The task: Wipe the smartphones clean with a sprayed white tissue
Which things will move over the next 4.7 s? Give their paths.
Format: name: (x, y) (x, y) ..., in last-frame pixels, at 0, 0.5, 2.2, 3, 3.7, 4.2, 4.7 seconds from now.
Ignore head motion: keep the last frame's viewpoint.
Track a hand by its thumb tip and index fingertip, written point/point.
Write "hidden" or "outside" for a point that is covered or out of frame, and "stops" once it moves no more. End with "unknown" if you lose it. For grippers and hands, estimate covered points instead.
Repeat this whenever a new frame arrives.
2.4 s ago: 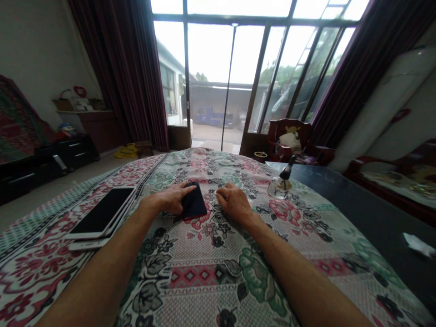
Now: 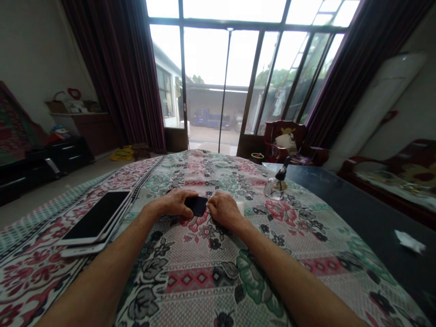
white tissue: (240, 207) (241, 206) (239, 203) (232, 236) stops
left hand: (190, 215)/(199, 203) (191, 215)/(200, 202) (190, 215)/(199, 202) (190, 216)/(200, 204) (188, 199)/(192, 186) (176, 197)/(183, 192) (180, 195)/(182, 190)
right hand: (210, 204)/(209, 210) (212, 200)/(210, 204) (210, 205)/(210, 211) (215, 203)/(214, 210) (202, 216)/(202, 196) (213, 214)/(209, 197) (216, 212)/(211, 199)

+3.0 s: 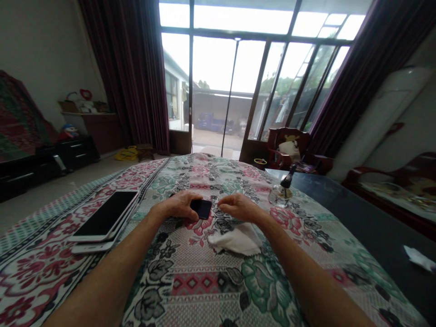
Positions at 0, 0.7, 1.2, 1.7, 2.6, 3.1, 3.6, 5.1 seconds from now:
dark blue smartphone: (196, 207) (193, 208) (199, 207) (201, 208) (216, 200) (232, 197) (253, 198) (256, 199)
left hand: (196, 218)/(205, 207) (194, 202)/(198, 189) (182, 199)/(188, 195) (186, 197)/(187, 193) (192, 197)/(195, 193) (210, 206)/(216, 196) (210, 206)/(215, 200) (119, 218)/(107, 206)
right hand: (220, 207)/(219, 214) (207, 219)/(207, 200) (218, 219)/(214, 201) (221, 216)/(216, 203) (223, 214)/(224, 200) (240, 208)/(241, 198) (251, 207)/(261, 200) (188, 210)/(188, 206)

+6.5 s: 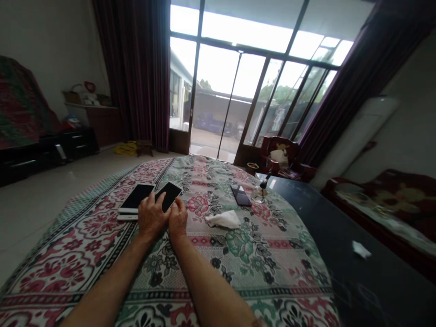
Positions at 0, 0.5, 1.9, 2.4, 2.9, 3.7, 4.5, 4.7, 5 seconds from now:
white tissue: (225, 220) (225, 220) (225, 220) (225, 220) (216, 219) (201, 210) (201, 190) (196, 198) (198, 208)
white smartphone: (166, 198) (177, 205) (204, 201) stops
left hand: (170, 204)/(164, 193) (176, 211)/(172, 201) (200, 212)/(201, 199) (203, 209)/(200, 201) (196, 209)/(200, 203) (194, 215)/(197, 206) stops
right hand: (174, 204)/(175, 198) (182, 211)/(183, 204) (204, 209)/(205, 199) (228, 210)/(221, 206) (222, 222)/(218, 222) (203, 212)/(202, 216) (201, 191)/(199, 194) (199, 199)/(197, 202) (201, 213)/(199, 215)

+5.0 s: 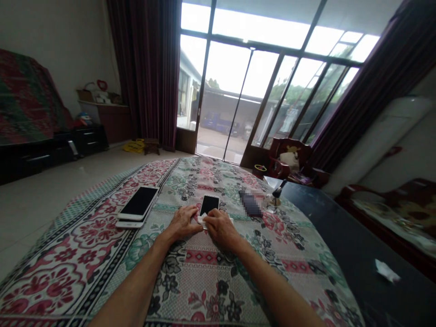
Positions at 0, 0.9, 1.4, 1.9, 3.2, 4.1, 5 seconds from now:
white tissue: (203, 218) (204, 196) (204, 218) (214, 196) (210, 200) (201, 215) (199, 205)
right hand: (206, 223)/(204, 225) (206, 198)/(205, 201) (209, 224)/(205, 226) (216, 198)/(214, 199) (215, 201)/(214, 204) (205, 222)/(203, 221) (204, 209)/(202, 209)

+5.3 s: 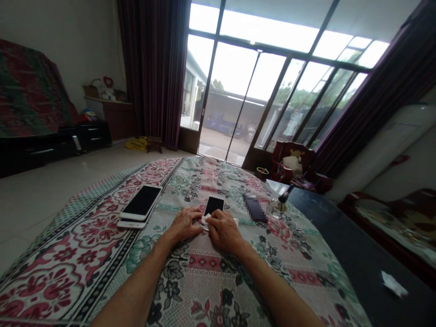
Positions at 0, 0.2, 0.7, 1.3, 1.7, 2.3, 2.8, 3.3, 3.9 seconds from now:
white tissue: (206, 218) (207, 218) (210, 199) (210, 217) (214, 215) (213, 217) (216, 209) (220, 201) (222, 199)
right hand: (210, 224)/(206, 224) (211, 223)/(207, 223) (210, 199)/(209, 202) (214, 224)/(209, 221) (218, 219)/(213, 218) (217, 221)/(213, 221) (219, 214)/(216, 212) (223, 203)/(221, 206) (223, 198)/(221, 199)

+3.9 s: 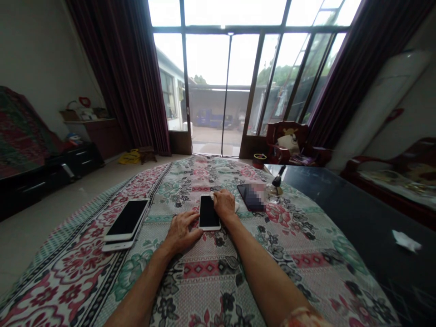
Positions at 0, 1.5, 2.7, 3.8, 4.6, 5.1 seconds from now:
white tissue: (214, 196) (208, 194) (202, 207) (202, 222) (204, 223) (217, 222)
right hand: (215, 195)/(213, 197) (213, 200)/(207, 198) (210, 210)/(203, 212) (208, 228)/(201, 227) (219, 225)/(205, 229) (230, 221)/(217, 227)

